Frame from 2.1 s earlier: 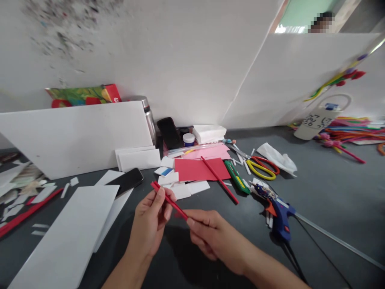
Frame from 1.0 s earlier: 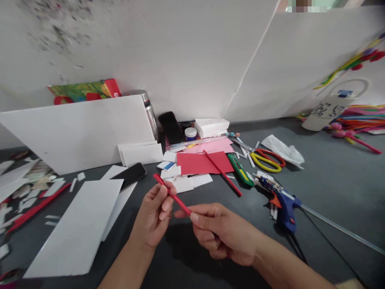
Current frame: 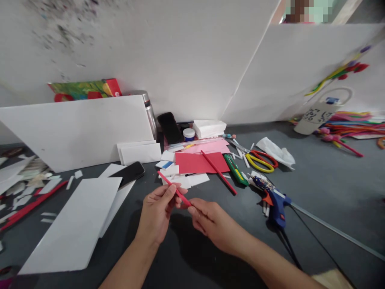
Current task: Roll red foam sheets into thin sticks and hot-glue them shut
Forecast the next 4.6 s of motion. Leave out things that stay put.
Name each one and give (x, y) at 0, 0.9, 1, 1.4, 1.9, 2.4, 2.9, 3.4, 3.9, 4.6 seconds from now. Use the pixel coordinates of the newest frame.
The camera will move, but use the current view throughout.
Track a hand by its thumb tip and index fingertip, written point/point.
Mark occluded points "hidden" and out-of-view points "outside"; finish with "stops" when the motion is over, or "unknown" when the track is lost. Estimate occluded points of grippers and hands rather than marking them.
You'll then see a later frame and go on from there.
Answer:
rolled red foam stick: (183, 199) (183, 198) (183, 197) (183, 196) (181, 196) (178, 192) (178, 195) stops
right hand: (187, 207)/(187, 220) (192, 206)/(183, 215) (195, 206)/(184, 212) (188, 210)/(189, 217) (188, 206)/(184, 218) (188, 206)/(188, 216) (186, 211)/(182, 221) (186, 215)/(181, 219) (189, 218)/(190, 228) (187, 216)/(179, 224)

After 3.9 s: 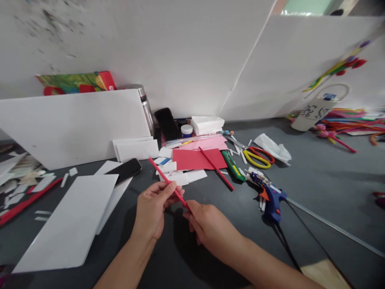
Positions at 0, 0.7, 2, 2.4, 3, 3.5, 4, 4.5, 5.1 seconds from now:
rolled red foam stick: (175, 191) (175, 192) (173, 191) (174, 191) (177, 192) (181, 197) (178, 203) (182, 196) (181, 198)
left hand: (177, 182)/(175, 185) (173, 182)/(173, 182) (173, 180)/(171, 184) (174, 181)/(170, 185) (181, 185)/(177, 190) (165, 175)/(167, 176) (162, 177)/(163, 176) (165, 176)/(165, 175) (166, 177)/(165, 179)
right hand: (186, 215)/(188, 224) (184, 213)/(177, 221) (182, 209)/(179, 223) (181, 214)/(187, 225) (182, 202)/(182, 212) (186, 206)/(189, 218) (184, 210)/(171, 218) (189, 209)/(180, 205) (188, 210)/(182, 212)

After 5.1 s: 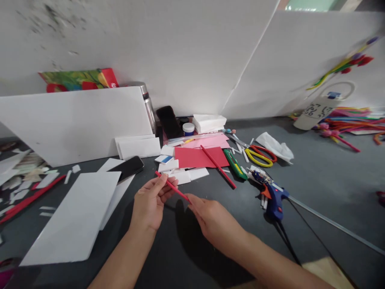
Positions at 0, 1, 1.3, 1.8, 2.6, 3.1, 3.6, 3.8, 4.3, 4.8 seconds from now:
rolled red foam stick: (183, 196) (184, 194) (196, 193) (195, 192) (200, 194) (200, 195) (199, 195) (197, 194) (184, 203) (182, 199)
blue hot glue gun: (273, 193) (273, 193) (273, 193) (273, 193) (273, 193) (273, 193) (273, 193) (273, 193) (271, 190) (282, 195)
left hand: (169, 175)/(167, 177) (187, 186)/(182, 184) (200, 194)/(199, 196) (199, 193)/(198, 197) (202, 194)/(206, 199) (203, 194)/(207, 199) (206, 198)/(205, 199) (204, 195)/(204, 198) (194, 190)/(195, 185) (192, 188)/(192, 185)
right hand: (190, 207)/(185, 210) (191, 193)/(192, 210) (204, 178)/(204, 185) (203, 180)/(204, 187) (211, 175)/(207, 177) (212, 174)/(210, 176) (207, 177)/(210, 182) (202, 182)/(206, 187) (264, 195)/(281, 208) (279, 202)/(280, 203)

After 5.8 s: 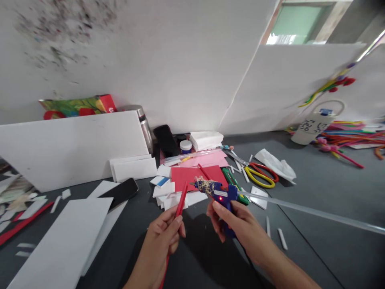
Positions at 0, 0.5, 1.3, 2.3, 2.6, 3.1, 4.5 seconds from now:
blue hot glue gun: (224, 199) (221, 199) (220, 204) (226, 200) (227, 200) (220, 208) (217, 216)
left hand: (184, 215)/(184, 206) (185, 216)/(186, 207) (184, 216)/(186, 224) (186, 219)/(189, 214) (187, 218)/(189, 214) (184, 216)/(186, 218) (183, 217)/(180, 204)
right hand: (214, 201)/(211, 216) (210, 204)/(214, 220) (209, 212)/(218, 234) (214, 207)/(223, 232) (213, 207)/(223, 232) (208, 217)/(221, 243) (205, 226)/(216, 242)

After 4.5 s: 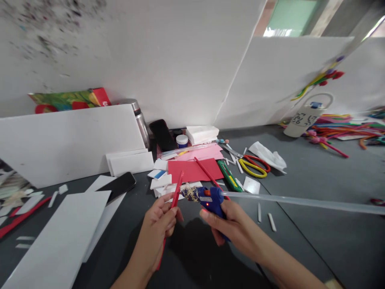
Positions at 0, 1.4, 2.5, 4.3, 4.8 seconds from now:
rolled red foam stick: (171, 216) (173, 218) (185, 224) (172, 211) (176, 205)
blue hot glue gun: (211, 200) (216, 192) (216, 194) (207, 205) (212, 200)
left hand: (180, 204)/(177, 194) (183, 208)/(180, 197) (194, 214)/(186, 212) (174, 203)/(174, 202) (178, 199)/(178, 197)
right hand: (200, 210)/(211, 225) (206, 201)/(217, 226) (189, 206)/(194, 205) (193, 215)/(200, 225) (198, 208)/(211, 220)

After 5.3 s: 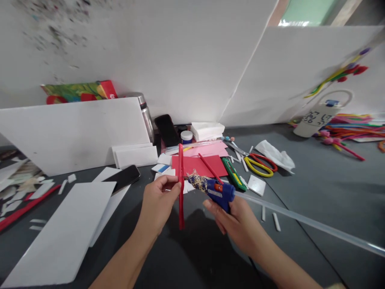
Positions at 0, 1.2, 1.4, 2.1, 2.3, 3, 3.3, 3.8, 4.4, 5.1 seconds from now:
rolled red foam stick: (181, 187) (176, 180) (175, 179) (177, 182) (179, 184) (168, 174) (171, 176) (169, 174) (169, 174) (164, 171)
blue hot glue gun: hidden (212, 198) (212, 199) (214, 198) (216, 195) (209, 203) (211, 200) (210, 202) (207, 203) (206, 206)
left hand: (184, 183)/(181, 181) (178, 178)/(177, 176) (176, 177)/(175, 176) (179, 179)/(178, 178) (180, 180)/(178, 179) (169, 172)/(166, 170) (172, 174)/(169, 172) (170, 172)/(167, 171) (169, 173)/(167, 170) (166, 170)/(162, 168)

